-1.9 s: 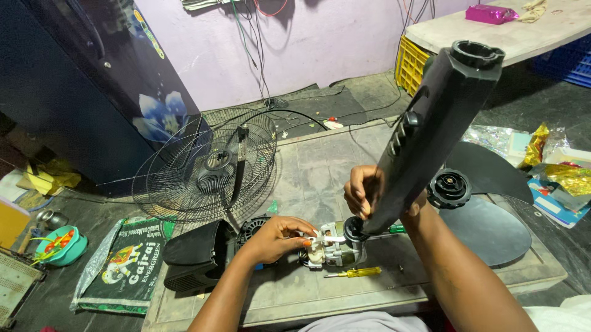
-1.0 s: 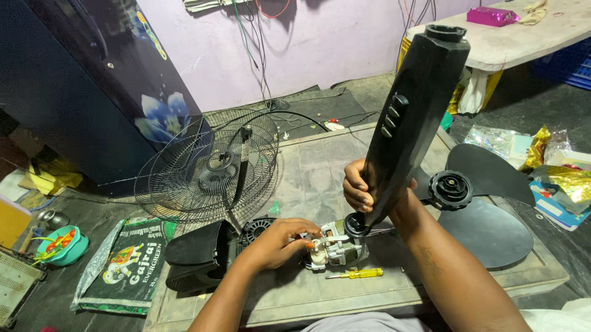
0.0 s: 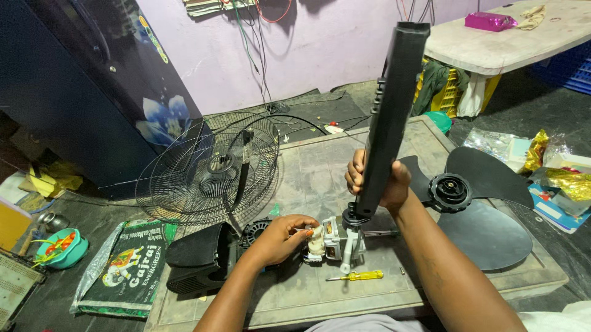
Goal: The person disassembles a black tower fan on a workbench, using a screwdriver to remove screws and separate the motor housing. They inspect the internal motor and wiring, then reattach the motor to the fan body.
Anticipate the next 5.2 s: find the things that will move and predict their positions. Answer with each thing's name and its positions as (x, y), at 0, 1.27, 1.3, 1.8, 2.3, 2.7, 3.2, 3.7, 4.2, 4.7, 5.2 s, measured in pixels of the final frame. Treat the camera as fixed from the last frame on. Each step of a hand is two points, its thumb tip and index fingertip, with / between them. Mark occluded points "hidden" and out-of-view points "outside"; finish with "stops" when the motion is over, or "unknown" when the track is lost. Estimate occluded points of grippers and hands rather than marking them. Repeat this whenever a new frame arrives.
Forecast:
black fan stand column: (388, 120) (347, 133) (349, 132) (349, 133) (308, 123) (315, 129) (345, 123) (343, 124) (346, 124) (350, 124) (365, 123)
left hand: (310, 234)/(316, 226) (317, 223)/(315, 212) (317, 222)/(313, 212) (352, 255)/(318, 207) (339, 252)/(316, 214) (337, 251)/(317, 220) (335, 260)/(320, 218) (339, 257)/(318, 208) (324, 243)/(327, 215) (318, 235)/(328, 219) (323, 232)/(327, 221)
right hand: (401, 166)/(362, 170) (348, 211)/(349, 182) (349, 212)/(350, 182) (353, 216)/(356, 190) (315, 179)/(318, 179) (330, 185)/(330, 181) (349, 195)/(351, 193) (345, 188)/(357, 192) (346, 190)/(359, 191) (348, 191)/(359, 191) (364, 207)/(359, 184)

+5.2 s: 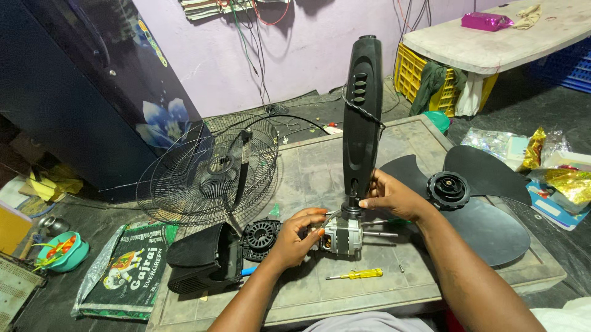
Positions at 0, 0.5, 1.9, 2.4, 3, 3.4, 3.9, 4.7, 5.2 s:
black fan stand column: (361, 123) (375, 122) (370, 127) (368, 125) (367, 128) (371, 127) (377, 123) stops
white plastic link arm: hidden hidden hidden hidden (388, 252) (344, 251) (343, 254) (335, 244) (340, 253)
left hand: (321, 232)/(325, 221) (324, 244)/(326, 231) (337, 253)/(321, 243) (341, 263)/(325, 217) (393, 261)/(331, 208) (343, 261)/(333, 214) (341, 273)/(330, 258) (324, 257)/(319, 241) (342, 278)/(331, 261)
right hand: (362, 206)/(357, 184) (360, 220)/(363, 205) (351, 232)/(351, 194) (349, 228)/(361, 227) (347, 229)/(359, 229) (351, 226)/(355, 225) (363, 236)/(354, 226) (353, 221)/(363, 218) (353, 221)/(362, 215)

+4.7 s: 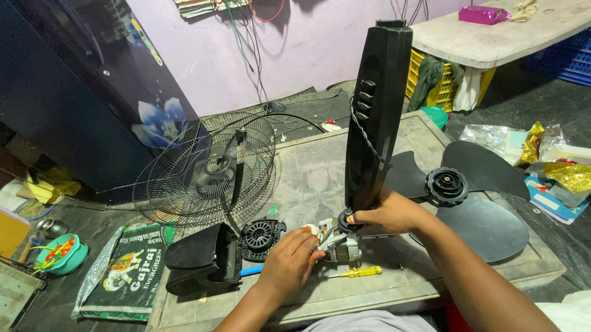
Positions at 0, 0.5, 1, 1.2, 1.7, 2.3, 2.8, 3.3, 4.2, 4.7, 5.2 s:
black fan stand column: (375, 120) (373, 119) (361, 117) (346, 120) (325, 121) (388, 142) (387, 138) (430, 136) (375, 124) (381, 128) (398, 140)
white plastic link arm: (332, 243) (337, 252) (365, 248) (377, 238) hidden hidden hidden hidden (353, 249) (341, 263) (366, 272)
left hand: (322, 256)/(316, 240) (340, 277)/(329, 260) (323, 257)/(303, 222) (325, 263)/(303, 223) (327, 263)/(306, 225) (320, 254)/(307, 223) (316, 253)/(305, 222) (320, 253)/(304, 220) (312, 246)/(308, 236) (327, 262)/(320, 244) (339, 272)/(330, 240)
right hand: (350, 220)/(361, 217) (350, 220)/(360, 213) (353, 203)/(356, 170) (363, 205)/(354, 164) (315, 210)/(346, 163) (389, 207)/(348, 201) (393, 206)/(350, 180) (432, 181)/(378, 191) (402, 152)/(353, 183) (401, 160)/(356, 187) (368, 187)/(365, 204)

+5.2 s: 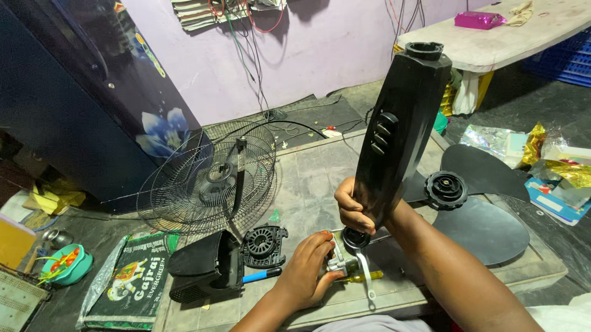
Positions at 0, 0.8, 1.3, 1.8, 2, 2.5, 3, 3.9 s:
black fan stand column: (395, 143) (395, 136) (394, 140) (393, 138) (393, 136) (391, 135) (390, 133) (373, 126)
white plastic link arm: (367, 275) (358, 272) (359, 273) (335, 257) (331, 252) (329, 245) (331, 246) (327, 236)
left hand: (340, 275)/(331, 244) (339, 275)/(319, 238) (365, 302)/(354, 290) (320, 266)/(315, 258) (317, 262)/(315, 250) (311, 253)/(312, 243) (314, 254)/(314, 245) (309, 247)/(307, 241)
right hand: (366, 190)/(364, 207) (371, 203)/(363, 201) (371, 184)/(363, 205) (368, 192)/(362, 204) (367, 195)/(361, 201) (367, 197)/(361, 202) (399, 174)/(362, 197) (396, 142)/(357, 179)

